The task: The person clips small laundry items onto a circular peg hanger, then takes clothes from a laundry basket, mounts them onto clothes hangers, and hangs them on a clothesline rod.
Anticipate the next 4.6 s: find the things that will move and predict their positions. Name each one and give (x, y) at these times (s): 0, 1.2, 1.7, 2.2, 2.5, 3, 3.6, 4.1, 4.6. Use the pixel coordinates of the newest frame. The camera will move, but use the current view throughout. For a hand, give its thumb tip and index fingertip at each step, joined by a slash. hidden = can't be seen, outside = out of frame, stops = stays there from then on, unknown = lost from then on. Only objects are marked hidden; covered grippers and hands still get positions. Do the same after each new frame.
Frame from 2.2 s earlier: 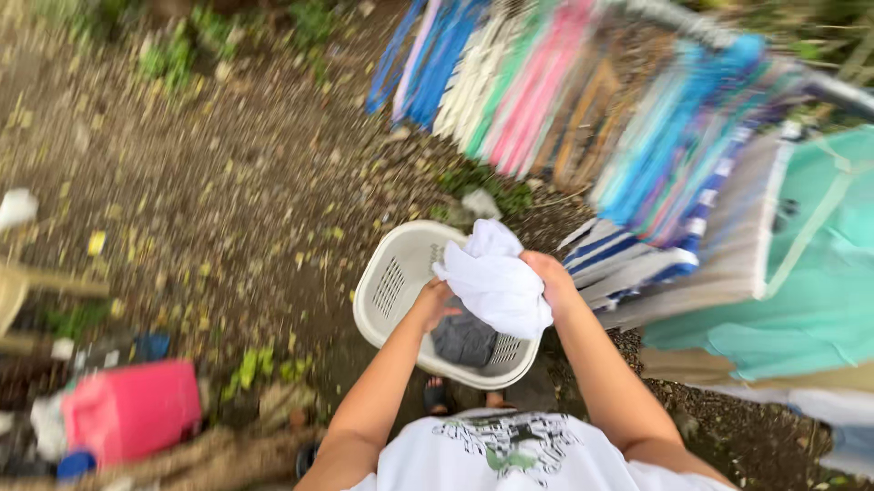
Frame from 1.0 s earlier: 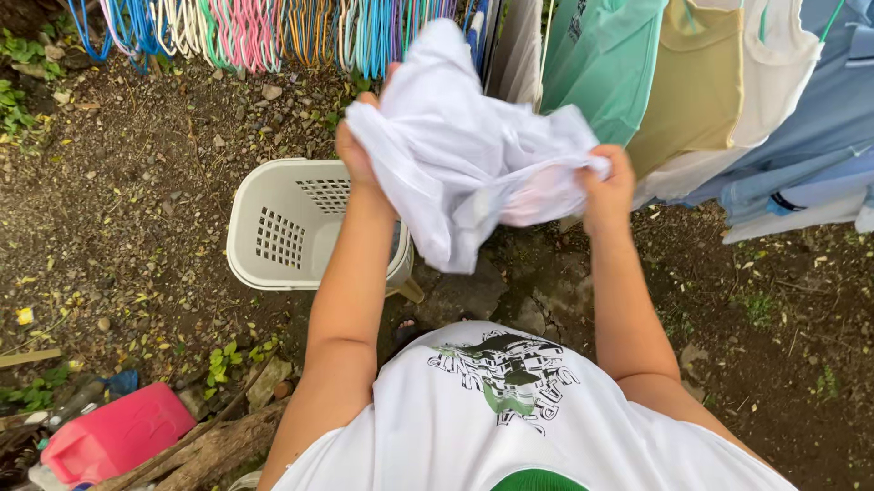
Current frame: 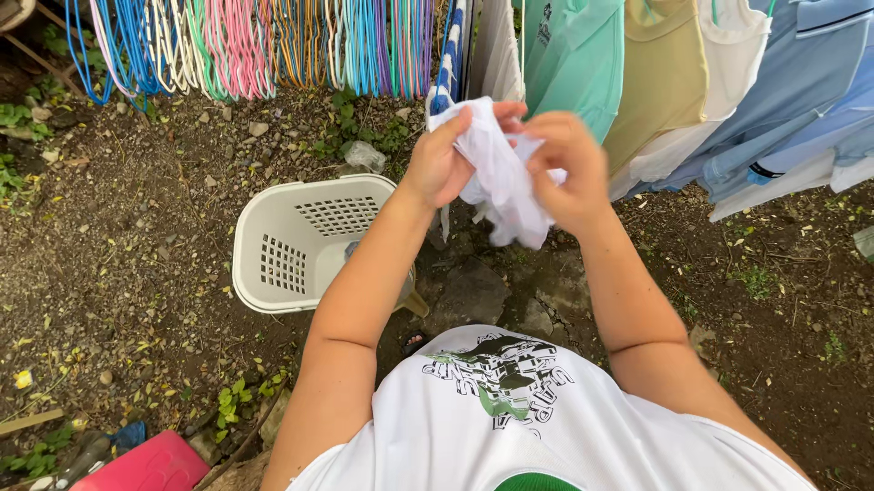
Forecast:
small white shirt: (503, 175) (506, 235) (448, 242) (460, 211) (459, 197) (354, 188) (273, 197) (262, 201) (257, 193)
left hand: (464, 107)/(507, 104) (474, 212)/(466, 205) (454, 179)/(451, 198) (451, 197)/(461, 186) (464, 184)/(468, 173) (264, 167)/(261, 159) (220, 114)/(220, 102) (223, 113)/(228, 92) (219, 117)/(218, 89)
right hand: (524, 176)/(521, 145) (501, 169)/(489, 164) (478, 212)/(468, 214) (475, 192)/(441, 173) (474, 190)/(475, 166) (439, 131)/(428, 119) (241, 117)/(222, 97) (237, 107)/(238, 80) (231, 104)/(241, 105)

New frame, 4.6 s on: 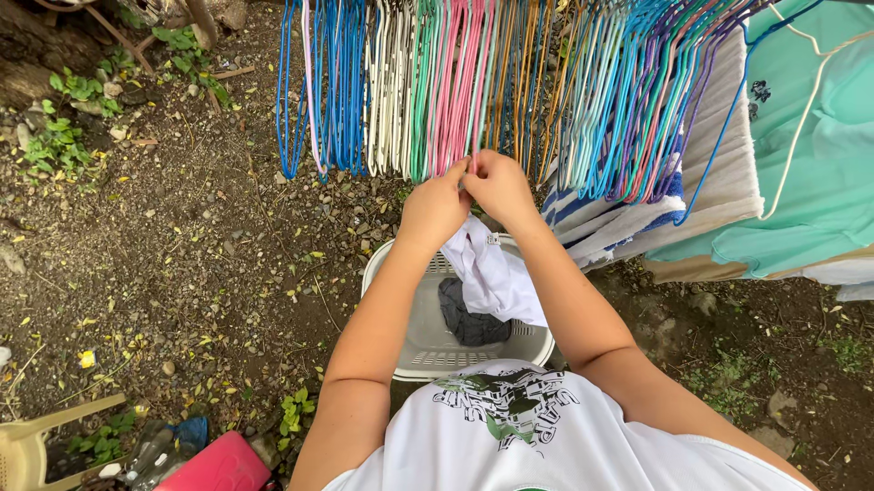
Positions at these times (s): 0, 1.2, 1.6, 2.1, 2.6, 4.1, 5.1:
small white shirt: (492, 273) (625, 312) (721, 312) outside outside (780, 399) (816, 391)
pink clothes hanger: (481, 89) (666, 201) outside outside outside outside outside
left hand: (465, 190)/(466, 159) (659, 270)/(649, 263) (861, 343)/(856, 336) (871, 308)/outside outside outside (763, 329)/(776, 318)
right hand: (468, 172)/(476, 173) (700, 312)/(726, 212) outside outside outside (748, 341)/(742, 329) outside

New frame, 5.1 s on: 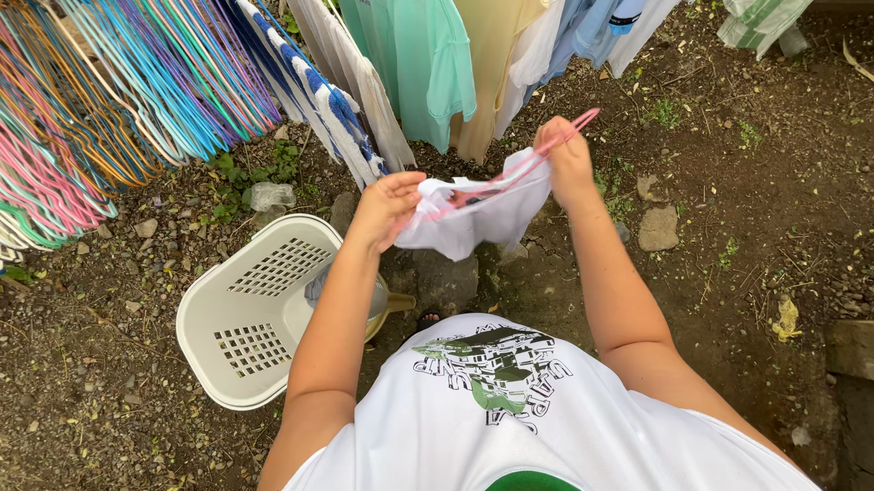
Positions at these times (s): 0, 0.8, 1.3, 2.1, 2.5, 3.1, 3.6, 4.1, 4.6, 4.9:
small white shirt: (475, 215) (457, 218) (456, 212) (475, 222) (500, 225) (631, 196) (678, 124) (658, 32) outside outside
pink clothes hanger: (505, 175) (430, 190) (421, 191) (504, 158) (526, 180) (691, 137) (730, 56) outside outside outside
left hand: (417, 195)/(421, 179) (394, 188)/(392, 199) (398, 190)/(390, 187) (372, 176)/(369, 174) (444, 184)/(438, 178) (591, 145)/(593, 110) (645, 63)/(637, 41) outside outside outside
right hand: (552, 125)/(548, 148) (538, 148)/(551, 125) (534, 164)/(540, 134) (581, 167)/(586, 163) (589, 202)/(602, 203) (723, 172)/(745, 174) (745, 100)/(739, 101) outside outside outside

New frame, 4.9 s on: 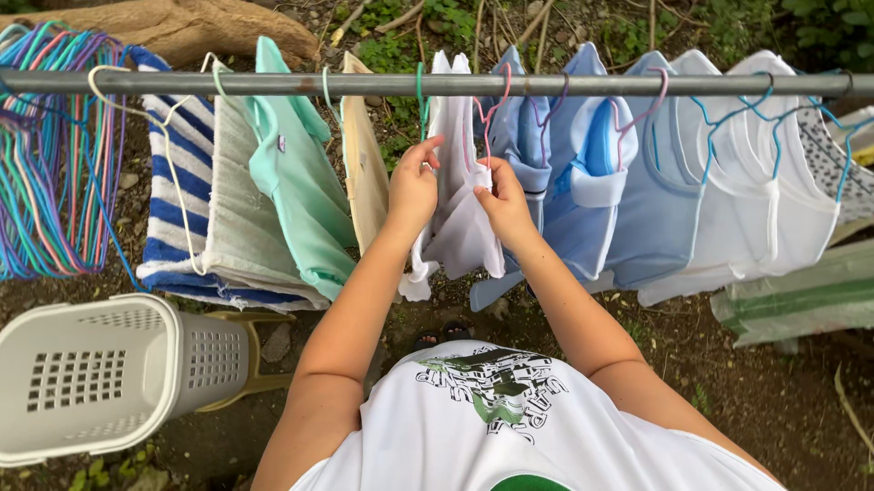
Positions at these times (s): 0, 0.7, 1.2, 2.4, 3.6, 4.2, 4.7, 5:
small white shirt: (467, 211) (454, 176) (454, 176) hidden hidden hidden hidden hidden
grey shirt: (143, 404) (143, 404) (143, 404) (183, 386) outside outside outside outside
left hand: (425, 171)/(440, 138) (377, 201)/(374, 178) (85, 450)/(65, 447) (59, 440)/(57, 438) outside outside outside outside
right hand: (474, 188)/(476, 162) (440, 217)/(445, 179) (207, 393)/(194, 394) (122, 424)/(120, 422) outside outside outside outside

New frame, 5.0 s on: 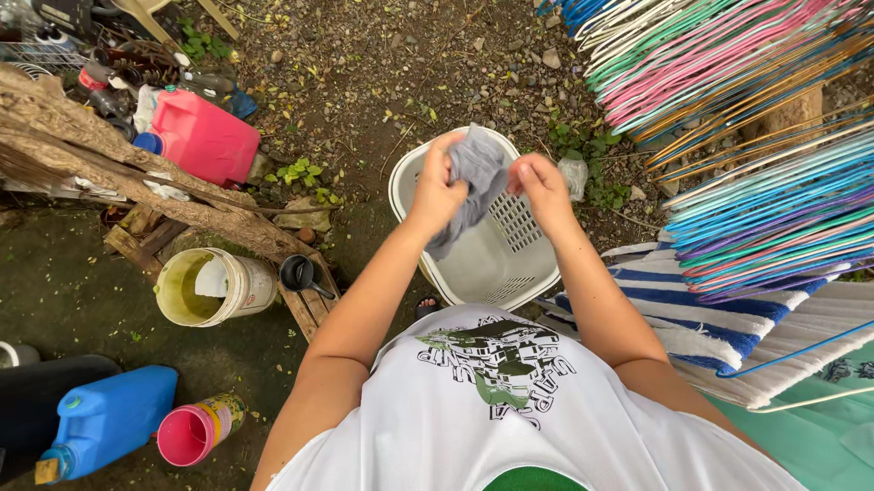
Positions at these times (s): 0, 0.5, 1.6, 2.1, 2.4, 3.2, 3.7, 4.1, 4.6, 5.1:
grey shirt: (471, 180) (499, 183) (464, 155) (491, 186) (487, 187) (461, 172) (447, 193) (306, 202) (329, 266) (307, 187)
left hand: (465, 185)/(460, 139) (468, 187)/(462, 152) (451, 147)/(472, 139) (449, 194)/(447, 217) (492, 179)/(496, 168) (367, 142)/(381, 120) (400, 205)/(401, 164) (247, 253)/(235, 257) (227, 285)/(249, 264) (297, 287)/(295, 292)
right hand: (516, 171)/(512, 170) (520, 156)/(533, 158) (472, 170)/(480, 150) (508, 128)/(507, 123) (493, 119)/(489, 115) (548, 186)/(542, 154) (500, 167)/(477, 160) (405, 253)/(366, 206) (420, 172)/(411, 162) (404, 241)/(398, 241)

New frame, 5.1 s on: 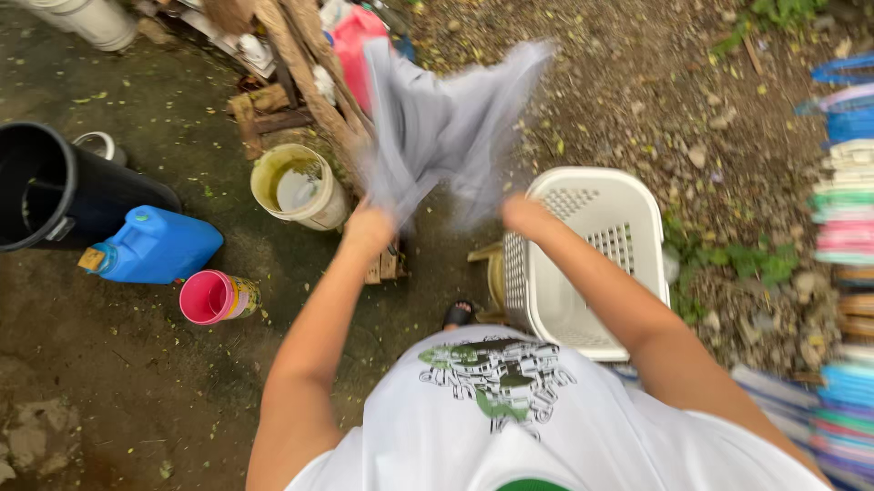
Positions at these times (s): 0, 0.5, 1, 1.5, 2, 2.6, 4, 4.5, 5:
grey shirt: (444, 130) (456, 211) (683, 279) (815, 393) (868, 416) (790, 321) (541, 264) (532, 267) (632, 313)
purple clothes hanger: hidden hidden hidden outside outside outside (709, 328) (676, 349) (630, 279)
left hand: (388, 216)/(382, 220) (444, 171)/(469, 150) (678, 216)/(705, 213) (855, 363)/outside outside (800, 276)/(831, 278) (744, 336)/(678, 312) (693, 340)/(667, 327) (621, 272)/(620, 271)
right hand: (501, 217)/(494, 215) (539, 208)/(529, 189) (655, 298)/(679, 276) outside outside (808, 424)/(819, 411) (603, 311)/(616, 304) (587, 301)/(604, 289) (691, 362)/(717, 344)

